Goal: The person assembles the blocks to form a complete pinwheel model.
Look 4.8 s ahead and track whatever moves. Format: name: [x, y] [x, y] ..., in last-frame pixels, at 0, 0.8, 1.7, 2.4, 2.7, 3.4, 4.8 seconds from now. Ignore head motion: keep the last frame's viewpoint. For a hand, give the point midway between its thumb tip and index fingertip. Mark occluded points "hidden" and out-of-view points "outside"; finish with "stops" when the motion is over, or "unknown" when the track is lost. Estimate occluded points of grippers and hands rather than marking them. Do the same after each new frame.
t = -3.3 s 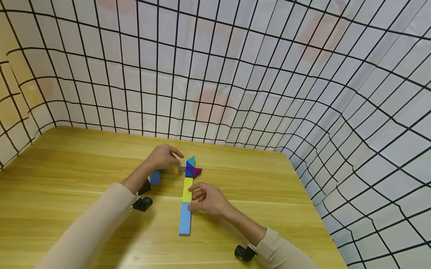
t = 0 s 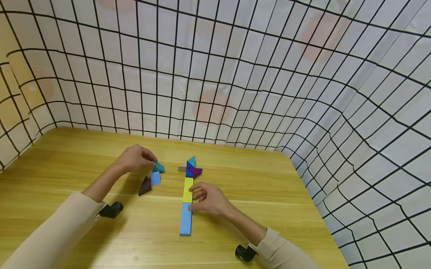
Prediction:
teal triangular block: [158, 167] [157, 164] [161, 163] [173, 163] [176, 163] [179, 163] [180, 163]
left hand: [159, 163] [156, 159] [163, 161] [175, 161] [177, 161] [181, 162] [182, 161]

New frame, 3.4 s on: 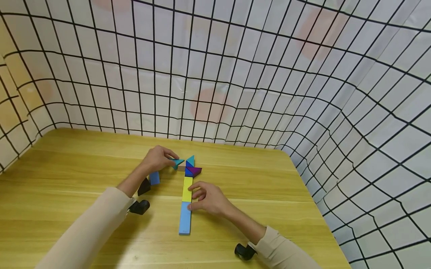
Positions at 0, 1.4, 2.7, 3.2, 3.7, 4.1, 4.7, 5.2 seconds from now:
small light blue triangular block: [155, 179] [155, 179] [156, 179] [159, 176] [161, 175] [162, 175] [163, 175] [166, 177]
left hand: [180, 161] [181, 160] [162, 175] [163, 172] [164, 173] [166, 176] [167, 173] [170, 174]

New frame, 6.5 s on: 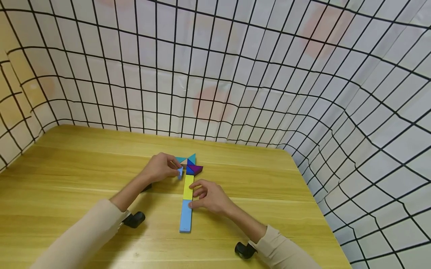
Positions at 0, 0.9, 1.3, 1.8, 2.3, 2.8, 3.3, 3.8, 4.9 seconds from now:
dark brown triangular block: [147, 188] [147, 188] [147, 188] [147, 188] [147, 188] [147, 188] [147, 188] [146, 184] [160, 182]
left hand: [183, 171] [186, 170] [187, 169] [187, 169] [187, 169] [181, 166] [158, 169] [151, 178] [165, 177]

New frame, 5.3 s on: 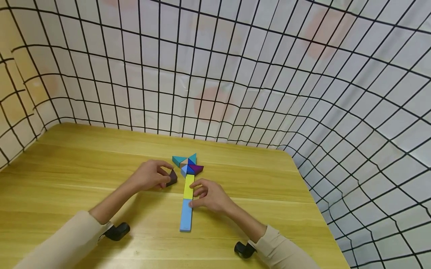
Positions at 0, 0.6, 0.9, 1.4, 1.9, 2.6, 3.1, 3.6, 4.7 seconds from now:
dark brown triangular block: [172, 178] [177, 175] stops
left hand: [175, 174] [180, 172] [180, 171] [181, 171] [182, 170] [182, 170] [182, 171] [182, 171] [169, 166]

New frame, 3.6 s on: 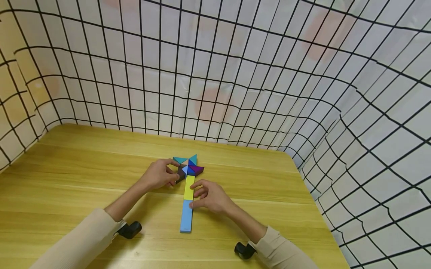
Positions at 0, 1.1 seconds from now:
left hand: [183, 171] [169, 167]

